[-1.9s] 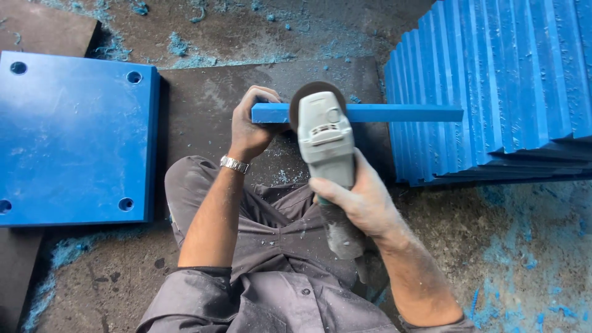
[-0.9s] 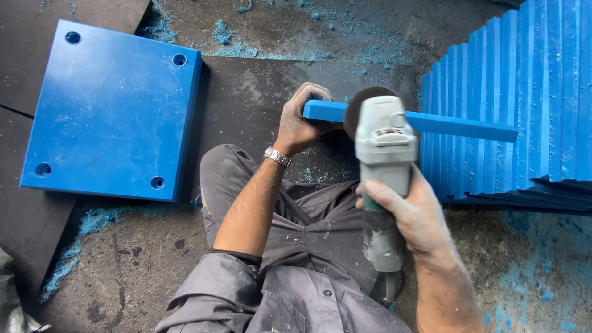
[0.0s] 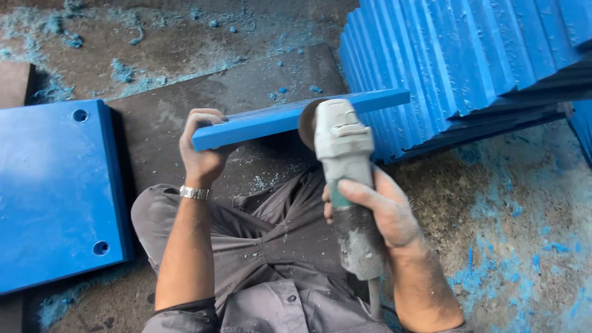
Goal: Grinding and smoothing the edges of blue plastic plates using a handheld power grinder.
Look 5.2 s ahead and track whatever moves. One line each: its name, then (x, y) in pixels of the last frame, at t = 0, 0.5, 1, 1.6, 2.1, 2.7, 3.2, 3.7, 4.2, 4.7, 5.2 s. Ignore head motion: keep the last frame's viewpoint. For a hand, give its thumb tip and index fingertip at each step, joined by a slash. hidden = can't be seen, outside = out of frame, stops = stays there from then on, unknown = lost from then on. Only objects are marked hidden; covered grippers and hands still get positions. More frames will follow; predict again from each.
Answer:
white and grey angle grinder: (349, 180) (450, 184) (419, 231) (407, 218) (411, 214) (413, 209) (400, 214) stops
blue plastic plate with four holes: (296, 118) (316, 118) (359, 104) (398, 115) (413, 113) (414, 121) (355, 138) (274, 165) (199, 189) outside outside
left hand: (244, 139)/(220, 124) (250, 140)/(221, 118) (348, 94)/(362, 70) (408, 89)/(427, 76) (403, 96)/(418, 81) (419, 100)/(431, 87) (417, 150)/(433, 138) (238, 187)/(216, 192) (186, 204)/(189, 209) outside/(22, 284) outside
right hand: (344, 185)/(333, 174) (455, 189)/(436, 176) (419, 239)/(407, 225) (389, 225)/(419, 216) (392, 227)/(416, 213) (391, 214)/(408, 210) (393, 147)/(367, 136) (378, 177)/(356, 170) (354, 169)/(330, 160) (206, 185)/(203, 191) (62, 273)/(63, 266)

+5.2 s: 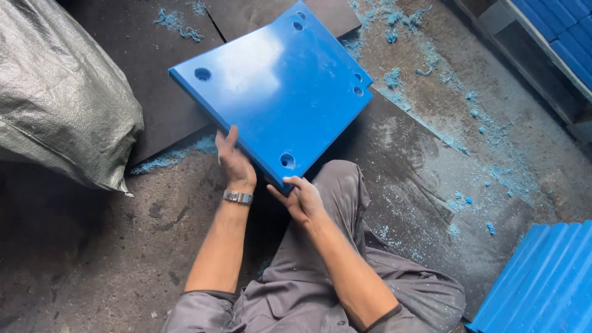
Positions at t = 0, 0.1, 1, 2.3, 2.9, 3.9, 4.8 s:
blue plastic plate with four holes: (273, 97) (278, 93) (282, 81) (311, 110) stops
blue plastic plate with four holes: hidden hidden hidden outside outside outside (529, 281)
left hand: (227, 130)/(218, 122) (230, 129)/(226, 120) (247, 128)/(221, 129) outside outside outside (526, 239)/(518, 219)
right hand: (287, 178)/(282, 170) (281, 170)/(279, 168) (266, 166)/(282, 163) outside outside unknown

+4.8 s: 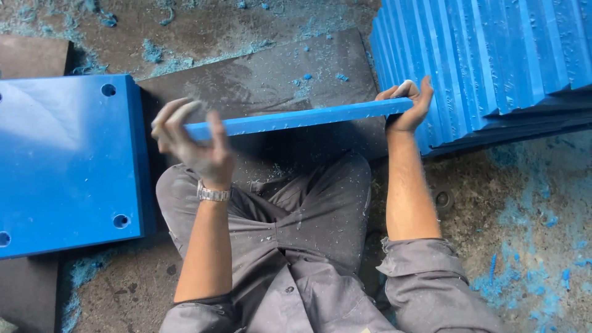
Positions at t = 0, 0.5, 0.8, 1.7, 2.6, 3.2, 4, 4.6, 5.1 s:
white and grey angle grinder: (438, 211) (438, 211) (430, 212) (418, 217) (439, 162) (390, 162) (403, 160) (352, 154) (338, 155)
blue plastic plate with four holes: (291, 121) (302, 107) (309, 108) (291, 122) (290, 124) (286, 125) (285, 119) (294, 116) (282, 117)
left hand: (219, 115)/(203, 107) (332, 116)/(310, 94) (330, 117)/(310, 96) (322, 131)/(301, 111) (317, 134)/(302, 112) (316, 134)/(301, 111) (314, 127)/(301, 104) (269, 131)/(245, 115) (217, 135)/(187, 122)
right hand: (433, 79)/(401, 102) (399, 176)/(404, 180) (407, 221)/(436, 233) (409, 233)/(404, 222) (424, 172)/(428, 162) (379, 178)/(385, 163) (387, 169)/(390, 159) (341, 171)/(347, 155) (322, 166)/(329, 154)

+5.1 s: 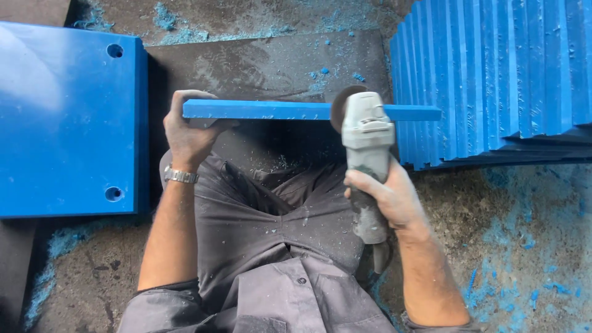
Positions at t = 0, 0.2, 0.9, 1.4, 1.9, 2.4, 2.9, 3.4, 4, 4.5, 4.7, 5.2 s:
white and grey angle grinder: (368, 162) (308, 160) (311, 164) (357, 171) (350, 171) (245, 166) (285, 167) (277, 168) (287, 176) (223, 186) (288, 185) (320, 198)
blue plastic plate with four holes: (312, 111) (309, 111) (311, 114) (309, 112) (308, 113) (309, 114) (317, 116) (316, 113) (321, 112) (318, 114) (321, 120) (308, 122)
left hand: (237, 118)/(207, 98) (234, 119)/(205, 97) (231, 118)/(205, 99) (231, 118)/(204, 99) (228, 117)/(203, 99) (225, 117)/(198, 99) (233, 120)/(202, 98) (233, 117)/(202, 97) (234, 118)/(202, 97) (230, 123)/(205, 99) (231, 124)/(205, 104) (234, 126)/(206, 106)
right hand: (353, 172)/(357, 159) (298, 178)/(309, 159) (301, 183)/(312, 162) (349, 179)/(349, 166) (336, 181)/(339, 167) (242, 183)/(249, 164) (277, 174)/(282, 157) (262, 175)/(268, 159) (275, 184)/(277, 169) (221, 198)/(225, 181) (282, 196)/(276, 183) (323, 208)/(314, 188)

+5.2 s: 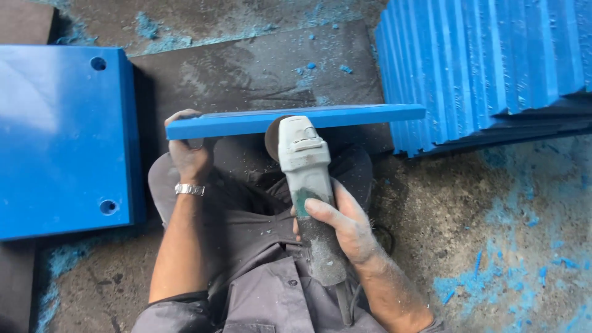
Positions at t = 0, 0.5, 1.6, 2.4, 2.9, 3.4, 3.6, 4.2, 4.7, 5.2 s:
white and grey angle grinder: (310, 192) (462, 185) (439, 223) (457, 201) (481, 138) (441, 138) (365, 138) (429, 140) (429, 142) (342, 139)
blue plastic plate with four holes: (296, 118) (296, 124) (294, 76) (329, 68) (317, 79) (318, 83) (314, 85) (315, 81) stops
left hand: (222, 130)/(192, 114) (224, 135)/(195, 117) (409, 63)/(411, 38) (261, 80)/(240, 51) (254, 96)/(235, 69) (256, 104)/(235, 76) (257, 103)/(234, 75) (257, 103)/(230, 76) (255, 99)/(226, 74) (253, 98)/(225, 71)
right hand: (312, 202)/(304, 184) (473, 182)/(444, 179) (446, 221)/(426, 215) (459, 215)/(441, 193) (484, 150)/(465, 132) (434, 154)/(430, 131) (364, 165)/(368, 137) (420, 155)/(415, 134) (416, 159)/(409, 137) (337, 166)/(343, 135)

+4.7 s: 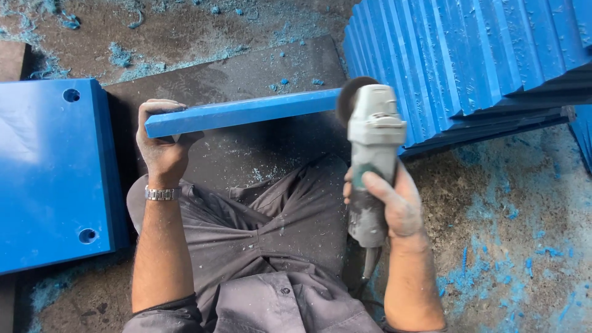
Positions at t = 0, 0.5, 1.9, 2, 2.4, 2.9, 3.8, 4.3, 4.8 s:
white and grey angle grinder: (374, 161) (290, 165) (240, 186) (211, 188) (282, 179) (247, 186) (337, 184) (358, 184) (448, 173)
blue plastic plate with four holes: (263, 110) (264, 108) (275, 118) (274, 118) (271, 119) (276, 119) (275, 118) (280, 120) (277, 114)
left hand: (210, 131)/(177, 110) (209, 130)/(176, 108) (207, 137)/(180, 120) (206, 135)/(180, 118) (214, 140)/(183, 119) (210, 138)/(183, 121) (218, 140)/(187, 121) (223, 138)/(192, 120) (221, 133)/(185, 113)
right hand: (361, 179)/(358, 157) (286, 193)/(294, 161) (237, 212)/(243, 179) (215, 217)/(221, 182) (273, 201)/(276, 172) (235, 211)/(244, 178) (338, 191)/(327, 180) (361, 194)/(349, 175) (454, 176)/(433, 168)

